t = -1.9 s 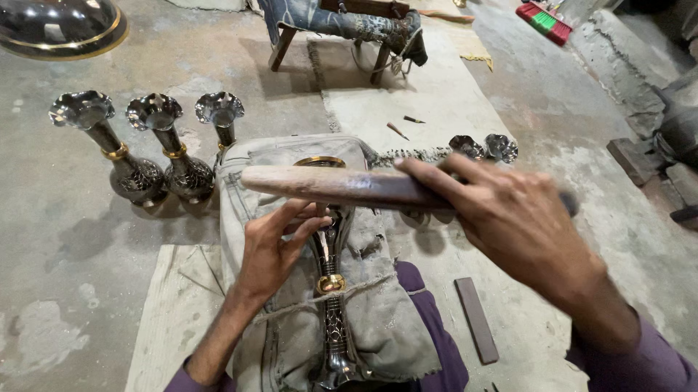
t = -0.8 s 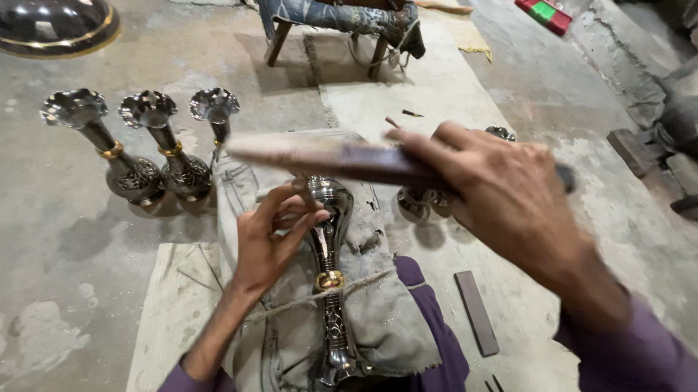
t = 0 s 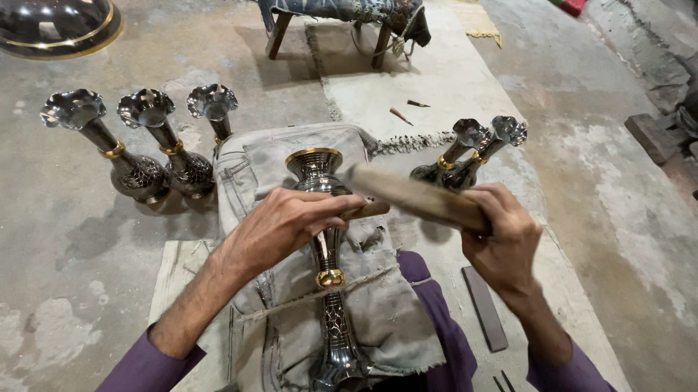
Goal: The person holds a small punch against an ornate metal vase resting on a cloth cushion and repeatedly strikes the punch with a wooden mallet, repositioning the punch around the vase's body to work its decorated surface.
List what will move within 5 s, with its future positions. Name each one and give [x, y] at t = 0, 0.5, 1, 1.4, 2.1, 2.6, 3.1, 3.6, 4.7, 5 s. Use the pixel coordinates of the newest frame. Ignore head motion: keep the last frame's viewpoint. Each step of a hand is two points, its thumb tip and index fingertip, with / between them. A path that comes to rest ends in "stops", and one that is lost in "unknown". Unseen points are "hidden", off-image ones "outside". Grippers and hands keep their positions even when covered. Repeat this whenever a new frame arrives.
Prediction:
long wooden mallet stick: [431, 201] [446, 219] [545, 259] [480, 219] [475, 257] [479, 238] [478, 220] [433, 194] [471, 137] [453, 199]
small punch with wooden handle: [362, 211] [365, 220] [352, 178] [382, 213] [385, 230] [385, 216] [372, 199] [334, 194] [351, 194] [366, 196]
left hand: [340, 225]/[362, 198] [343, 229]/[371, 208] [343, 205]/[356, 168] [361, 220]/[386, 203] [364, 224]/[392, 222] [358, 217]/[387, 202] [350, 218]/[367, 192] [338, 209]/[334, 174] [346, 213]/[345, 180] [352, 217]/[364, 184]
right hand: [469, 216]/[464, 199] [458, 232]/[466, 220] [445, 276]/[464, 267] [442, 262]/[445, 252] [421, 250]/[432, 248] [428, 248]/[432, 250] [446, 238]/[455, 231] [452, 229]/[457, 191] [449, 196]/[460, 160] [444, 222]/[443, 190]

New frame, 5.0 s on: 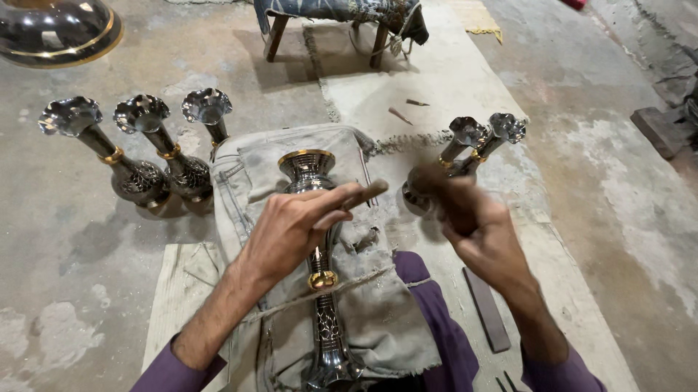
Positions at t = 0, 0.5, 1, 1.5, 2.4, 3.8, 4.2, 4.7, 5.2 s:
long wooden mallet stick: [449, 198] [431, 205] [433, 224] [444, 251] hidden [448, 224] [445, 169] [406, 147] [390, 146]
small punch with wooden handle: [361, 197] [376, 204] [376, 217] [283, 183] [261, 196] [328, 202] [333, 206] [321, 201] [312, 204]
left hand: [347, 218]/[359, 185] [351, 214]/[375, 194] [352, 222]/[382, 201] [289, 206]/[282, 169] [278, 223]/[259, 184] [319, 219]/[323, 182] [321, 226]/[328, 196] [316, 221]/[316, 187] [311, 222]/[305, 187]
right hand: [441, 222]/[440, 189] [439, 240]/[437, 216] [429, 255]/[433, 248] [416, 308]/[421, 287] [379, 361]/[380, 355] [402, 280]/[410, 259] [458, 214]/[468, 172] [446, 181]/[439, 133] [441, 175]/[417, 134]

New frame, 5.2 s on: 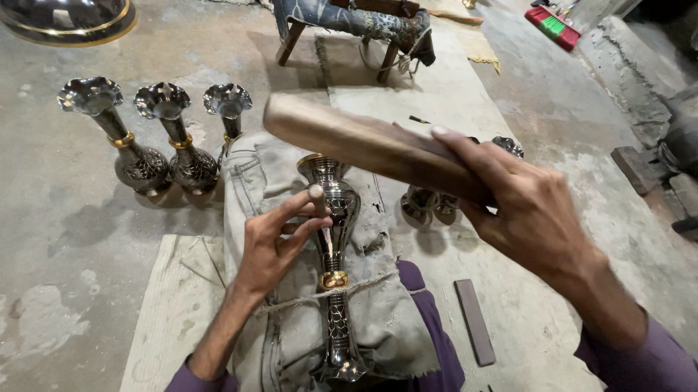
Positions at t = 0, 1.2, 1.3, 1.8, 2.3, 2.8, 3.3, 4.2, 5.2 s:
long wooden mallet stick: [406, 156] [417, 188] [426, 186] [429, 183] [424, 186] [427, 206] [444, 202] [436, 186] [393, 151]
small punch with wooden handle: [321, 206] [338, 200] [340, 201] [342, 202] [348, 202] [356, 217] [353, 215] [334, 209] [295, 204]
left hand: [317, 223]/[316, 188] [330, 220]/[331, 184] [332, 219]/[335, 181] [337, 224]/[338, 187] [339, 225]/[343, 189] [338, 235]/[358, 208] [338, 233]/[351, 199] [326, 229]/[330, 193] [315, 225]/[291, 199]
right hand: [450, 188]/[434, 147] [435, 205]/[411, 168] [443, 207]/[425, 168] [453, 199]/[440, 158] [444, 208]/[442, 165] [454, 231]/[458, 193] [465, 237]/[477, 195] [471, 201]/[460, 159] [385, 146]/[335, 111]

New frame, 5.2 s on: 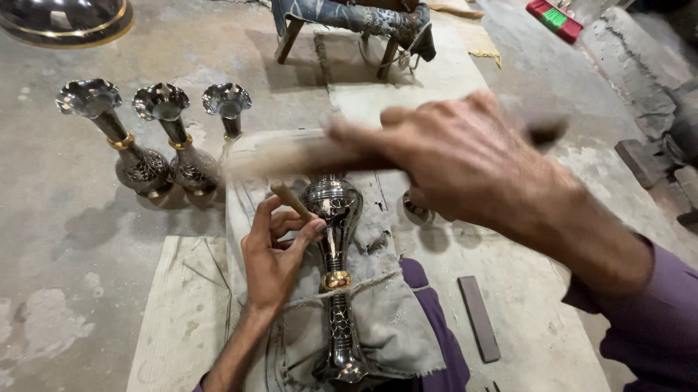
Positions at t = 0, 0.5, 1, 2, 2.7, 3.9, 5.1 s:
long wooden mallet stick: [395, 149] [413, 161] [424, 169] [414, 169] [446, 201] [390, 152] [414, 164]
small punch with wooden handle: [297, 204] [328, 199] [333, 208] [345, 203] [365, 220] [308, 203] [328, 205]
left hand: [317, 225]/[292, 199] [332, 224]/[320, 187] [333, 223]/[331, 189] [337, 227]/[340, 190] [344, 242]/[361, 210] [320, 227]/[305, 196] [334, 226]/[322, 189]
right hand: [387, 144]/[335, 109] [443, 180]/[406, 136] [449, 176]/[424, 144] [444, 198]/[436, 152] [464, 218]/[468, 187] [402, 142]/[352, 117] [440, 172]/[412, 132]

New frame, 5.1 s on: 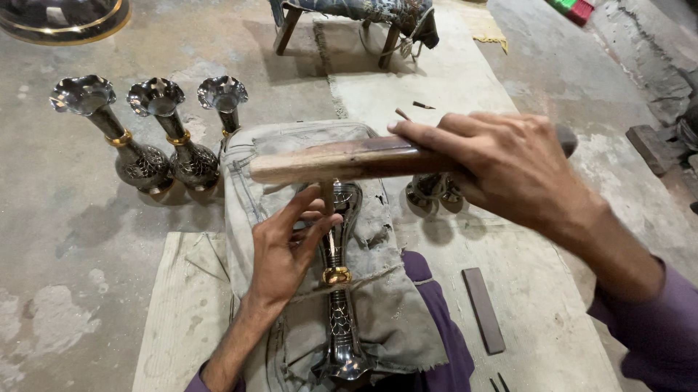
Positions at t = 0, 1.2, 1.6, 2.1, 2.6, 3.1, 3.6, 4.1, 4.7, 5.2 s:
long wooden mallet stick: [414, 156] [414, 171] [458, 146] [453, 238] [459, 230] [417, 160] [401, 153] [416, 162] [412, 159] [419, 177]
small punch with wooden handle: [327, 199] [348, 198] [361, 205] [368, 236] [323, 197] [323, 201] [319, 201] [323, 206] [332, 203] [352, 198]
left hand: [334, 221]/[322, 183] [335, 221]/[341, 185] [347, 234]/[358, 195] [346, 249]/[375, 225] [336, 224]/[320, 187] [334, 224]/[316, 189] [333, 225]/[312, 193] [336, 228]/[320, 195] [339, 225]/[331, 195] [342, 220]/[350, 190]
right hand: [442, 164]/[412, 122] [445, 195]/[428, 148] [451, 206]/[445, 174] [456, 237]/[462, 221] [402, 293]/[405, 274] [460, 180]/[437, 131] [420, 158]/[376, 126] [434, 179]/[405, 137] [439, 185]/[414, 132] [446, 193]/[430, 149]

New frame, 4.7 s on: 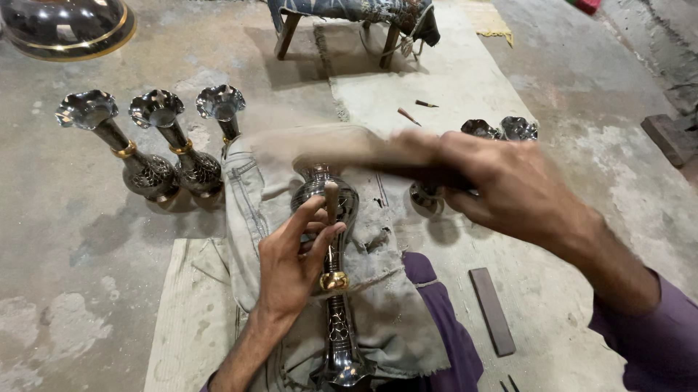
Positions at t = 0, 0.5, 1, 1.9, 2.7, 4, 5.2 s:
long wooden mallet stick: [409, 160] [418, 178] [432, 202] [422, 213] [432, 168] [392, 148] [404, 120]
small punch with wooden handle: [332, 207] [352, 201] [372, 209] [354, 212] [331, 205] [322, 211] [344, 206]
left hand: [340, 229]/[330, 199] [342, 223]/[349, 193] [357, 235]/[368, 197] [339, 239]/[351, 200] [332, 231]/[329, 198] [332, 233]/[320, 196] [338, 235]/[336, 197]
right hand: [438, 186]/[410, 133] [446, 193]/[428, 149] [457, 245]/[455, 200] [452, 251]/[444, 204] [460, 184]/[428, 142] [427, 172]/[394, 129] [432, 186]/[420, 153]

